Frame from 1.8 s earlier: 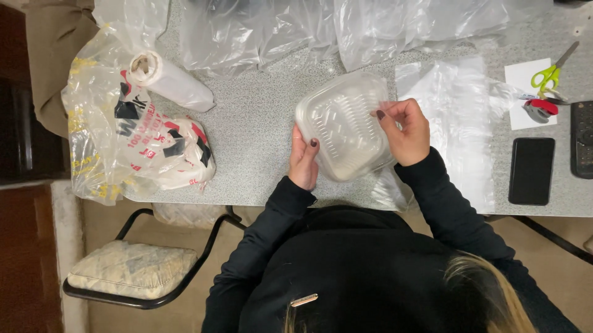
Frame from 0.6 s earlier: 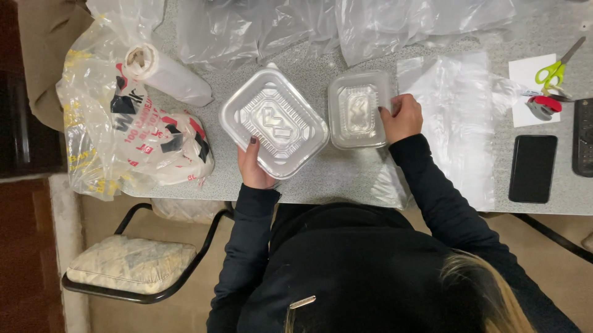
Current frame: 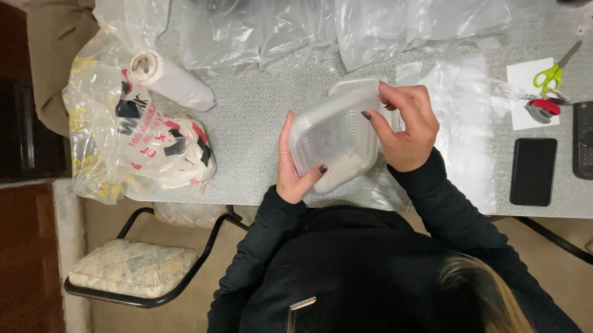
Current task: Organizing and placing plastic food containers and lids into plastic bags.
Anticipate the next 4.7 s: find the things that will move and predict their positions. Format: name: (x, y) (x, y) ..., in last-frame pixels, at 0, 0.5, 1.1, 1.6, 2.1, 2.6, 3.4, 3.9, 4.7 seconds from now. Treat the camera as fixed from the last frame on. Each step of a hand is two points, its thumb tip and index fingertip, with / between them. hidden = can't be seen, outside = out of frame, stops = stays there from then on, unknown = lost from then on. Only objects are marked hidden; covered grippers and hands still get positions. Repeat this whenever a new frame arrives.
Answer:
stack of clear plastic containers: (335, 142) (337, 141) (338, 138) (338, 138) (334, 139) (330, 139) (341, 141) (251, 129) (308, 130)
clear plastic container: hidden hidden hidden hidden (342, 150) (336, 145) (345, 133) (362, 111) (357, 117)
left hand: (322, 166)/(288, 113) (328, 171)/(292, 117) (326, 173)/(292, 121) (328, 172)/(292, 120) (324, 196)/(292, 115) (305, 158)/(289, 113) (307, 138)/(307, 119) (215, 151)/(231, 125) (265, 139)/(284, 121)
right hand: (369, 111)/(381, 85) (374, 109)/(388, 92) (374, 120)/(390, 109) (376, 122)/(389, 113) (378, 129)/(385, 120) (370, 131)/(373, 111) (376, 108)/(375, 100) (396, 87)/(401, 77) (388, 92)/(405, 71)

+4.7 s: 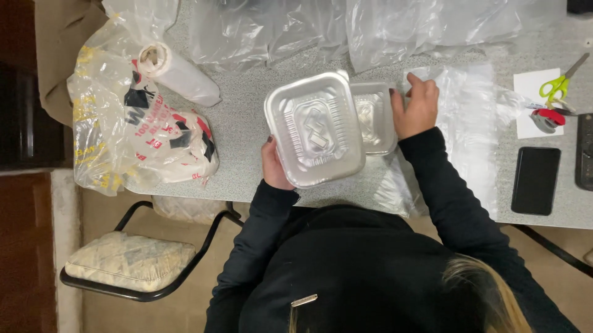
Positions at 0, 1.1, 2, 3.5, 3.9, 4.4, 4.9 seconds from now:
stack of clear plastic containers: (314, 129) (344, 139) (339, 137) (290, 128) (322, 140) (334, 143) (336, 143)
left hand: (270, 136)/(290, 118) (321, 172)/(305, 117) (321, 177)/(299, 113) (257, 138)/(263, 118) (289, 155)/(283, 116) (309, 176)/(290, 118) (314, 183)/(291, 121)
right hand: (395, 93)/(413, 72) (384, 106)/(396, 90) (384, 123)/(392, 113) (385, 88)/(392, 77) (368, 105)/(382, 78) (369, 112)/(385, 95) (377, 112)/(392, 106)

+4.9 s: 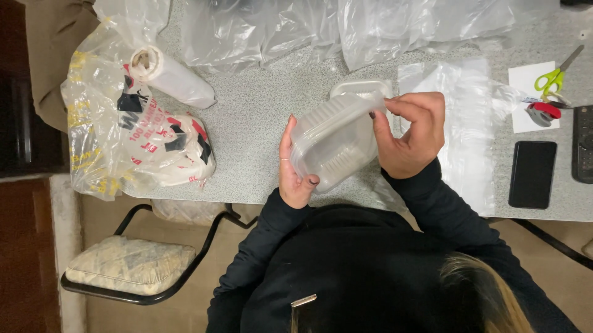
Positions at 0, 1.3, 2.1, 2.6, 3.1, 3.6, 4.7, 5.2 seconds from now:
stack of clear plastic containers: (335, 142) (319, 132) (281, 126) (327, 142) (333, 143) (335, 142) (331, 143) (329, 149)
clear plastic container: hidden (348, 134) (361, 112) stops
left hand: (314, 182)/(290, 120) (283, 142)/(287, 113) (233, 137)/(255, 111) (281, 158)/(292, 124) (297, 178)/(295, 123) (299, 182)/(295, 125) (288, 176)/(301, 121) (274, 155)/(308, 118)
right hand: (376, 110)/(391, 103) (384, 103)/(390, 93) (383, 85)/(391, 74) (359, 113)/(372, 84) (370, 107)/(383, 90) (376, 107)/(389, 103) (376, 132)/(384, 119) (370, 132)/(376, 121)

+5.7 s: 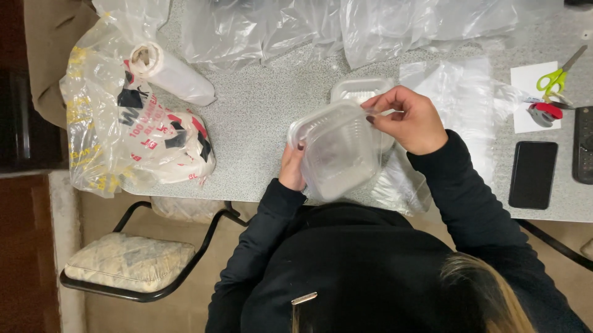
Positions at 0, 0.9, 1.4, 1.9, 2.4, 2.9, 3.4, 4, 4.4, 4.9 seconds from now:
stack of clear plastic containers: (332, 148) (280, 133) (331, 141) (331, 145) (334, 146) (336, 150) (338, 151) (338, 150) (339, 158) (340, 158)
clear plastic container: (342, 152) (362, 114) (361, 120) stops
left hand: (298, 145)/(307, 125) (227, 139)/(253, 115) (295, 167)/(292, 115) (313, 189)/(297, 123) (321, 199)/(300, 128) (330, 209)/(303, 132) (331, 213)/(306, 133) (331, 212)/(305, 133) (333, 215)/(309, 138) (337, 211)/(313, 139)
right hand: (375, 122)/(378, 113) (384, 87)/(393, 76) (357, 114)/(371, 90) (367, 113)/(377, 97) (372, 115)/(380, 102) (373, 125)/(397, 113) (377, 127)/(400, 111) (377, 127)/(400, 110) (383, 144)/(398, 120) (385, 146)/(396, 132)

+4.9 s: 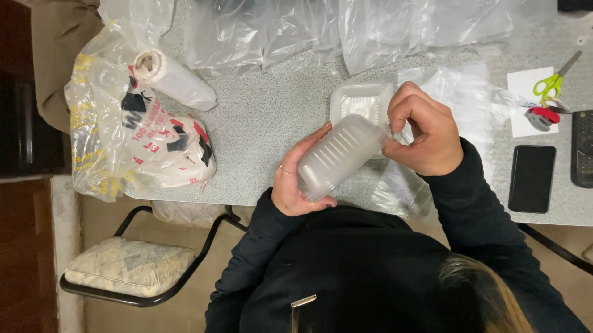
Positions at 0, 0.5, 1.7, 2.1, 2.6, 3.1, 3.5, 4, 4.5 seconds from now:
stack of clear plastic containers: (341, 156) (331, 147) (273, 132) (299, 135) (336, 150) (335, 152) (336, 155) (327, 152) (325, 156)
clear plastic container: hidden (340, 156) (362, 116) stops
left hand: (338, 209)/(314, 137) (314, 209)/(304, 124) (242, 149)/(240, 117) (268, 151)/(269, 119) (322, 199)/(301, 127) (330, 210)/(303, 133) (325, 215)/(307, 134) (300, 202)/(299, 126) (276, 170)/(303, 121)
right hand: (386, 144)/(397, 130) (378, 129)/(383, 120) (386, 86)/(391, 76) (385, 93)/(389, 82) (369, 125)/(388, 100) (377, 119)/(393, 120) (378, 138)/(394, 124) (371, 139)/(375, 126) (371, 124)/(369, 121)

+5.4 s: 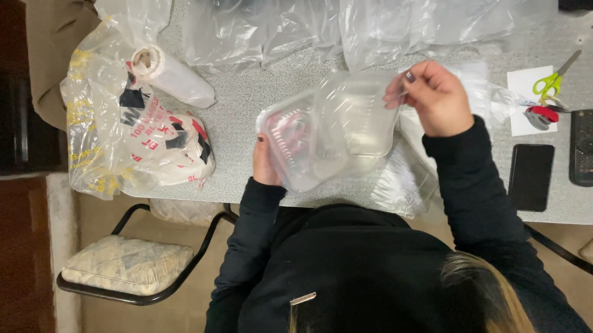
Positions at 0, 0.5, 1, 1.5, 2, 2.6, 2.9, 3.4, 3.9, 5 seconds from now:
stack of clear plastic containers: (298, 143) (281, 140) (315, 148) (330, 155) (334, 156) (337, 159) (338, 163) (329, 153) (326, 143) (282, 135)
clear plastic container: hidden hidden hidden hidden hidden hidden hidden (338, 164) (337, 153) (359, 118)
left hand: (266, 134)/(283, 114) (230, 140)/(255, 115) (265, 148)/(289, 116) (297, 194)/(294, 129) (307, 203)/(299, 131) (312, 222)/(302, 142) (319, 230)/(308, 147) (300, 222)/(300, 129) (301, 179)/(293, 120) (236, 155)/(250, 114)
right hand: (405, 82)/(400, 87) (396, 78)/(399, 85) (379, 92)/(386, 84) (365, 120)/(376, 97) (370, 117)/(385, 108) (378, 139)/(394, 122) (386, 150)/(396, 132) (381, 138)/(381, 124) (376, 123)/(380, 114) (360, 118)/(357, 93)

